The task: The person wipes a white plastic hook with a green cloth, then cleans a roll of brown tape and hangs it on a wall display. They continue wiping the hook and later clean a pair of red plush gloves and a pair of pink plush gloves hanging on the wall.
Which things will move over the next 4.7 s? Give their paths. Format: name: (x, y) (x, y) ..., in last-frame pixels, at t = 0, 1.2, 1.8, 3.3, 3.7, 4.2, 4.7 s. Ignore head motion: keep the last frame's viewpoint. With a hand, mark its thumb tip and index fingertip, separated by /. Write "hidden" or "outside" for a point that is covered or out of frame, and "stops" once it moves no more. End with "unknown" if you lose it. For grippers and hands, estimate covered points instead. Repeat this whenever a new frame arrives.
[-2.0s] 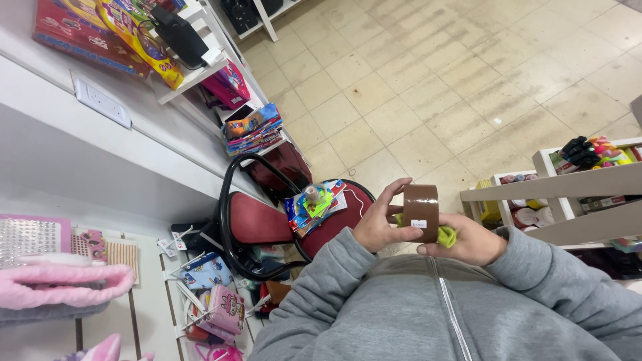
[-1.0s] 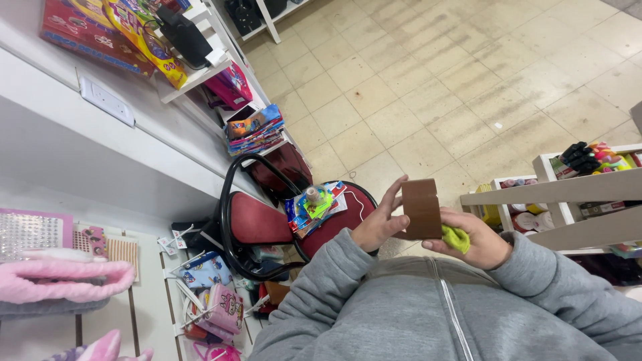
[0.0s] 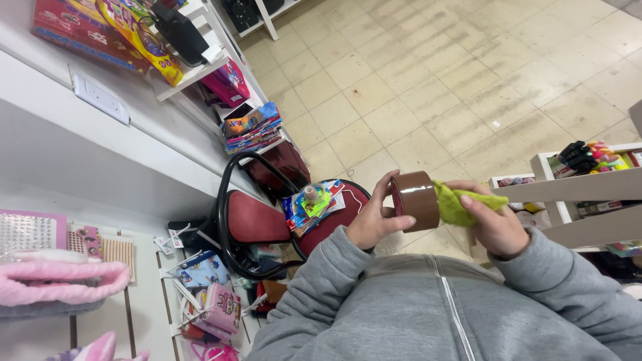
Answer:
brown tape roll: (414, 202) (423, 192) (553, 237) (385, 192) (365, 215) (320, 305) outside
green cloth: (461, 205) (445, 188) (580, 255) (399, 160) (360, 194) (315, 268) outside
left hand: (411, 227)/(397, 174) (427, 225)/(415, 161) (517, 286)/(579, 225) (370, 221)/(364, 159) (383, 222)/(346, 204) (354, 316)/(320, 333) outside
right hand: (463, 201)/(445, 188) (426, 231)/(423, 205) (524, 279)/(535, 253) (398, 175)/(385, 141) (381, 208)/(352, 205) (324, 287)/(291, 270) outside

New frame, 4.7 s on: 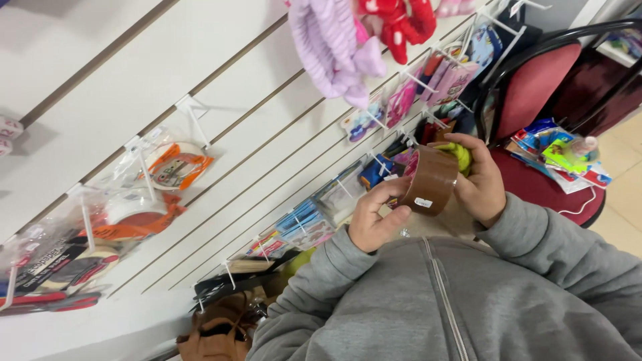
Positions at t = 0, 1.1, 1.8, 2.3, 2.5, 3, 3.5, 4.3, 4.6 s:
brown tape roll: (427, 180) (379, 176) (396, 199) (368, 206) (366, 206) (327, 202) (271, 198) (242, 121) (238, 119)
green cloth: (457, 156) (427, 168) (429, 201) (454, 197) (433, 206) (373, 219) (303, 227) (282, 153) (280, 150)
left hand: (412, 215)/(407, 196) (369, 201)/(374, 183) (375, 220)/(384, 206) (381, 237)/(369, 212) (381, 238)/(362, 209) (342, 276)/(327, 232) (257, 256)/(222, 230) (256, 205)/(223, 182) (255, 201)/(225, 180)
right hand: (442, 168)/(448, 137) (426, 167)/(415, 145) (432, 213)/(421, 204) (436, 200)/(427, 187) (421, 222)/(403, 182) (360, 218)/(348, 184) (298, 218)/(286, 180) (267, 131)/(254, 118) (263, 130)/(254, 114)

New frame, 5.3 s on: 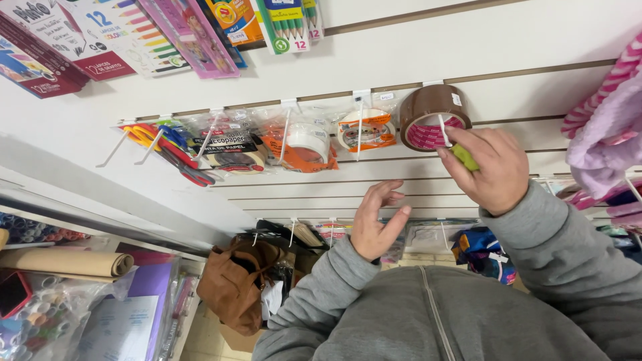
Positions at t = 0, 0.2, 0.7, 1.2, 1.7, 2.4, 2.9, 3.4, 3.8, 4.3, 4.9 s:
green cloth: (463, 156) (458, 151) (458, 149) (470, 153) (465, 179) (495, 286) (578, 330) outside outside (447, 325) (283, 342)
left hand: (409, 212)/(398, 182) (394, 195)/(381, 171) (367, 132)/(364, 114) (375, 157)/(353, 134) (416, 192)/(403, 152) (481, 268)/(484, 259) (578, 296)/(575, 290) outside outside/(636, 312) (431, 312)/(428, 303) (255, 338)/(261, 330)
right hand: (442, 152)/(450, 130) (437, 143)/(441, 126) (437, 140)/(442, 126) (448, 147)/(463, 120) (447, 172)/(475, 131) (485, 294)/(498, 270) (585, 344)/(580, 319) outside outside (465, 338)/(454, 317) (300, 354)/(296, 336)

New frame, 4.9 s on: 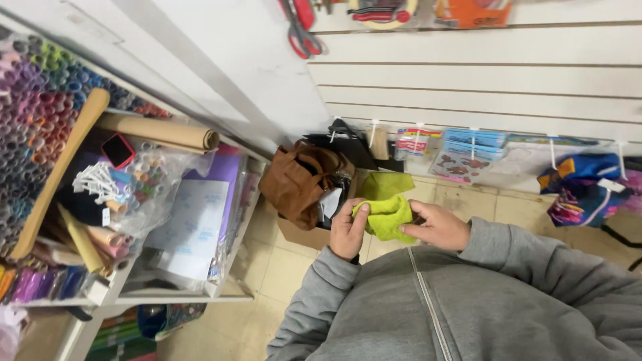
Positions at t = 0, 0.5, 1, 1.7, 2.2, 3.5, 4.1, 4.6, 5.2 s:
green cloth: (387, 217) (320, 200) (280, 228) (193, 303) (159, 301) (140, 198) (133, 198) (89, 217) (112, 205)
white plastic hook: hidden hidden hidden hidden hidden hidden (108, 202) (108, 215) (114, 212)
left hand: (365, 207)/(367, 203) (294, 203)/(296, 199) (259, 240)/(261, 237) (172, 312)/(175, 304) (139, 312)/(140, 308) (108, 194)/(107, 189) (99, 208)/(104, 204) (99, 216)/(103, 209) (104, 211)/(112, 205)
right hand: (402, 230)/(396, 217) (338, 202)/(333, 197) (290, 227)/(278, 221) (200, 307)/(195, 296) (166, 302)/(164, 298) (138, 198)/(142, 193) (129, 198)/(132, 192) (87, 211)/(82, 208) (115, 207)/(114, 203)

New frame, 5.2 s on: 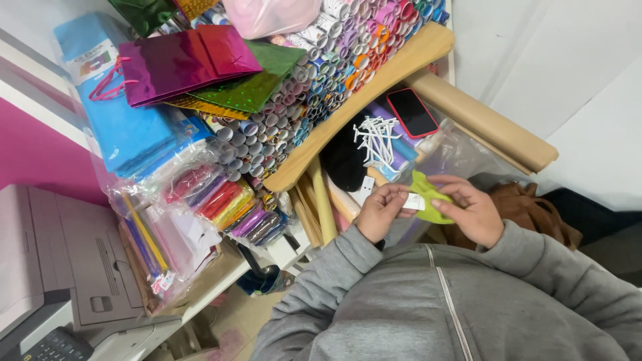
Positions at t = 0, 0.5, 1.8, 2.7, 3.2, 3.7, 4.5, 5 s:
green cloth: (431, 199) (500, 261) (339, 320) (308, 252) (299, 214) (307, 228) (301, 255) (301, 289)
white plastic hook: (413, 203) (498, 265) (317, 331) (287, 262) (295, 236) (299, 244) (295, 281) (290, 316)
left hand: (404, 196)/(409, 190) (483, 255)/(485, 248) (309, 323)/(310, 308) (279, 262)/(277, 256) (283, 231)/(285, 230) (287, 238)/(290, 232) (279, 275)/(281, 266) (273, 308)/(276, 298)
right hand: (438, 204)/(434, 197) (501, 279)/(493, 246) (336, 318)/(332, 307) (306, 256)/(303, 241) (301, 219)/(298, 203) (304, 229)/(303, 214) (292, 261)/(292, 246) (291, 295)/(291, 281)

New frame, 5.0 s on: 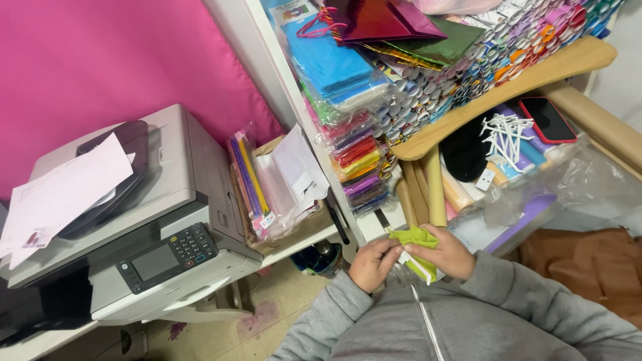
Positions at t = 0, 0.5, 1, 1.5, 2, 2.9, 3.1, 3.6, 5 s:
green cloth: (418, 246) (448, 266) (586, 304) outside outside outside outside outside outside
white plastic hook: (412, 263) (434, 279) (561, 312) outside outside outside outside outside outside
left hand: (399, 251)/(399, 245) (424, 264)/(426, 256) (560, 305)/(561, 289) outside outside outside outside outside outside
right hand: (410, 248)/(407, 238) (440, 269)/(438, 253) (598, 297)/(580, 284) outside outside outside outside outside outside

